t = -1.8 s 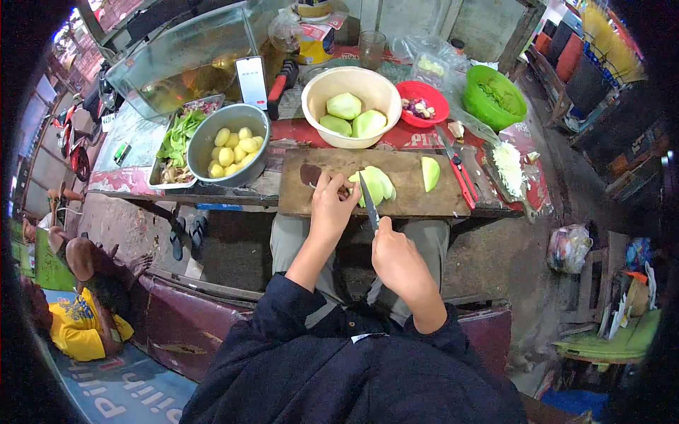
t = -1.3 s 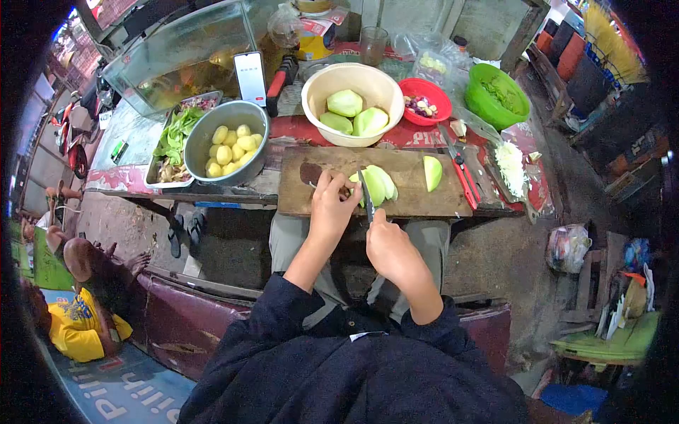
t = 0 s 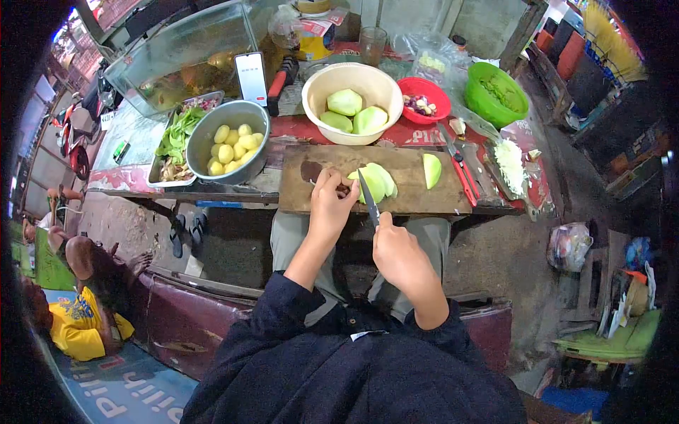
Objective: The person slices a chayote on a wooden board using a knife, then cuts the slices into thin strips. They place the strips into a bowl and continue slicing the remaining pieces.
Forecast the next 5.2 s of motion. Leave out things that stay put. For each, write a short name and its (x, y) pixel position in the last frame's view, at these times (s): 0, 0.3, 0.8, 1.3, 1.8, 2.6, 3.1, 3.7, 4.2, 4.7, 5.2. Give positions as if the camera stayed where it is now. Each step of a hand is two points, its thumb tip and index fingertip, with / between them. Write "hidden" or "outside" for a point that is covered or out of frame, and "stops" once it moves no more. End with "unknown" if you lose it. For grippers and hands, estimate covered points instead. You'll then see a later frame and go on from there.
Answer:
pink-handled knife: (371, 206) (370, 205) (366, 199) (365, 196) (377, 209) (369, 208) (363, 201) (365, 209) (371, 200) (457, 191) (488, 151)
left hand: (357, 183)/(349, 186) (357, 183)/(349, 185) (355, 183)/(349, 185) (356, 183)/(348, 185) (355, 183)/(349, 184) (354, 184)/(347, 185) (354, 186)/(348, 186) (350, 191)/(350, 179) (347, 193)/(341, 179) (355, 200)/(350, 173) (346, 204)/(340, 191)
right hand: (379, 230)/(385, 231) (374, 226)/(382, 226) (366, 216)/(373, 215) (368, 210)/(370, 204) (383, 229)/(390, 231) (373, 227)/(381, 228) (368, 225)/(372, 218) (374, 228)/(376, 220) (377, 224)/(382, 218) (455, 194)/(460, 192) (485, 165)/(489, 160)

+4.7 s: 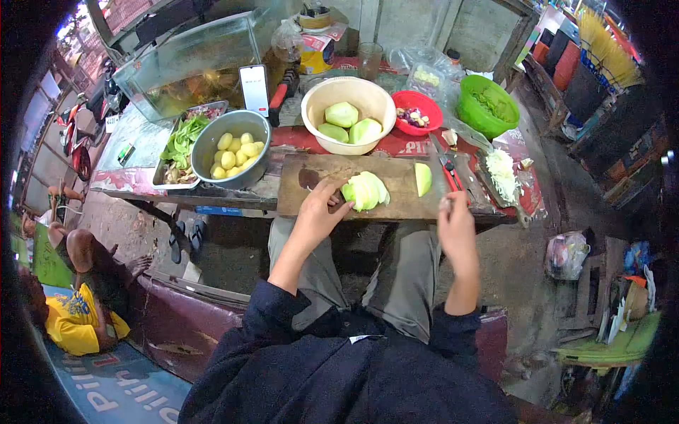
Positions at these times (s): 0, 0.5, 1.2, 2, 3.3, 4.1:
pink-handled knife: (445, 195) (477, 160) (472, 176) stops
red-handled knife: (448, 170) (448, 170) (454, 186) (366, 219) (356, 218) (352, 218)
left hand: (349, 206)/(345, 181) (340, 209)/(335, 197) (337, 198)/(343, 187) (345, 194)/(343, 188) (344, 195)/(343, 192) (342, 199)/(340, 195)
right hand: (444, 200)/(449, 198) (475, 174)/(480, 169) (457, 205)/(462, 195) (371, 245)/(372, 216) (354, 243)/(362, 212) (355, 252)/(360, 216)

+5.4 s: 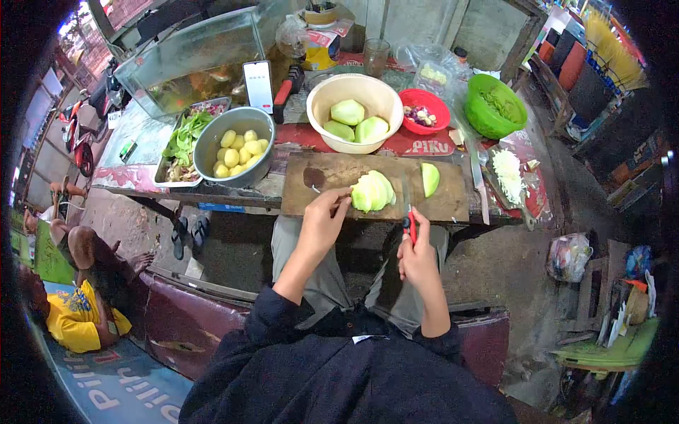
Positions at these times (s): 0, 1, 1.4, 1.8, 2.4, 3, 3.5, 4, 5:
red-handled knife: (410, 217) (451, 227) (475, 210) (424, 253) (417, 245) (433, 251) (406, 169) (394, 165) (376, 159)
cream plastic bowl of peeled chayotes: (354, 113) (349, 107) (376, 254) (362, 281) (363, 277) (364, 262) stops
chayote piece in slices and strips: (372, 192) (372, 192) (372, 192) (372, 192) (372, 192) (372, 192) (371, 191) (365, 191) (356, 183)
left hand: (348, 202)/(349, 192) (319, 151)/(332, 141) (304, 276)/(308, 280) (310, 276)/(320, 274) (315, 270)/(310, 241) (324, 231)/(314, 230) (361, 217)/(352, 189) (360, 210)/(356, 187) (334, 196)/(325, 179)
right hand: (405, 235)/(413, 209) (442, 235)/(439, 231) (463, 211)/(456, 200) (406, 269)/(408, 254) (405, 264)/(416, 265) (423, 255)/(429, 256) (390, 192)/(396, 191) (378, 190)/(389, 187) (356, 189)/(370, 181)

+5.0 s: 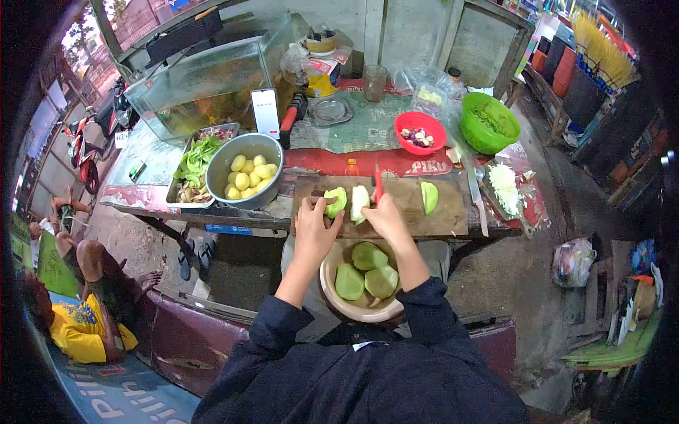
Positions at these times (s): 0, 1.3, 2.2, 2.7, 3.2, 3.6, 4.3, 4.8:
red-handled knife: (378, 180) (417, 233) (397, 240) (394, 230) (390, 227) (399, 229) (392, 231) (392, 234)
chayote piece in slices and strips: (360, 204) (381, 214) stops
left hand: (340, 216)/(332, 200) (381, 229)/(381, 201) (374, 222)/(376, 212) (378, 214)/(376, 208) (377, 215)/(375, 209) (378, 211)/(374, 213) stops
right hand: (360, 209)/(373, 202) (411, 244)/(420, 242) (397, 255)/(401, 233) (398, 252)/(398, 225) (393, 248)/(392, 225) (403, 252)/(403, 229) (398, 252)/(396, 229) (398, 257)/(396, 234)

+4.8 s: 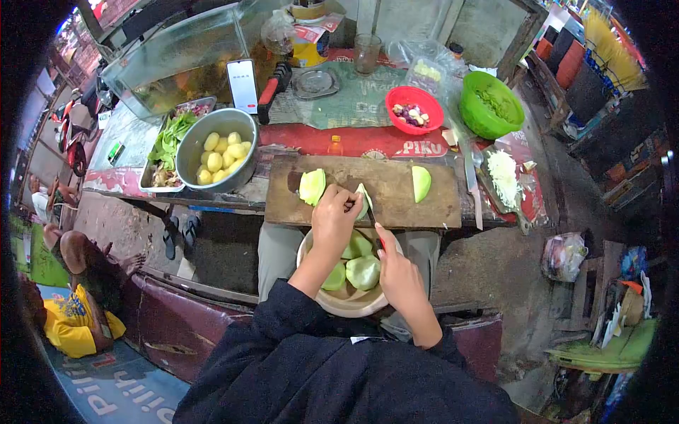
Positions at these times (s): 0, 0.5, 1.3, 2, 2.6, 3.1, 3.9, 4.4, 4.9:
red-handled knife: (376, 225) (373, 218) (373, 217) (368, 214) (381, 218) (365, 215) (365, 217) (367, 228) (370, 234)
left hand: (360, 198)/(353, 200) (361, 198)/(354, 201) (358, 199)/(351, 200) (358, 200)/(351, 201) (356, 201)/(350, 201) (356, 200)/(350, 202) (355, 205)/(348, 205) (354, 208)/(348, 209) (351, 210)/(345, 211)
right hand: (381, 251)/(380, 224) (378, 244)/(377, 217) (379, 248)/(378, 221) (373, 242)/(373, 212) (385, 243)/(386, 215) (368, 241)/(369, 212) (368, 244)/(369, 216) (372, 258)/(374, 228) (372, 265)/(376, 235)

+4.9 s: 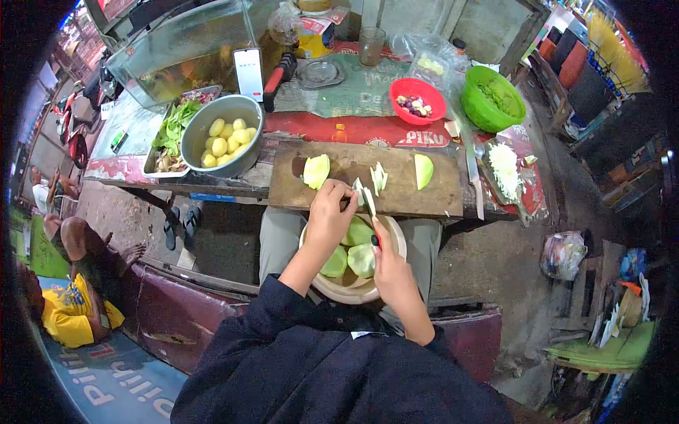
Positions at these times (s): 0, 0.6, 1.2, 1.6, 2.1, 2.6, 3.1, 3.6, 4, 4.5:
red-handled knife: (373, 218) (367, 213) (366, 217) (361, 220) (362, 222) (390, 269) (409, 266) (398, 265) (412, 259) (389, 257)
chayote piece in slices and strips: (360, 192) (360, 190) (366, 194) (368, 195) (368, 196) (375, 194) (374, 207) (370, 253) (351, 239) (351, 239)
left hand: (355, 196)/(348, 196) (354, 198)/(346, 197) (352, 199)/(345, 200) (351, 203)/(346, 204) (349, 203)/(343, 204) (362, 171)/(364, 165) (372, 198)/(371, 192) (377, 257)/(384, 242) (348, 251)/(351, 233) (308, 206)/(308, 198)
right hand: (375, 249)/(379, 219) (370, 240)/(371, 213) (368, 240)/(371, 212) (362, 249)/(366, 218) (364, 253)/(367, 223) (398, 284)/(392, 261) (417, 282)/(412, 259) (408, 281)/(404, 261) (419, 274)/(421, 254) (401, 266)/(398, 250)

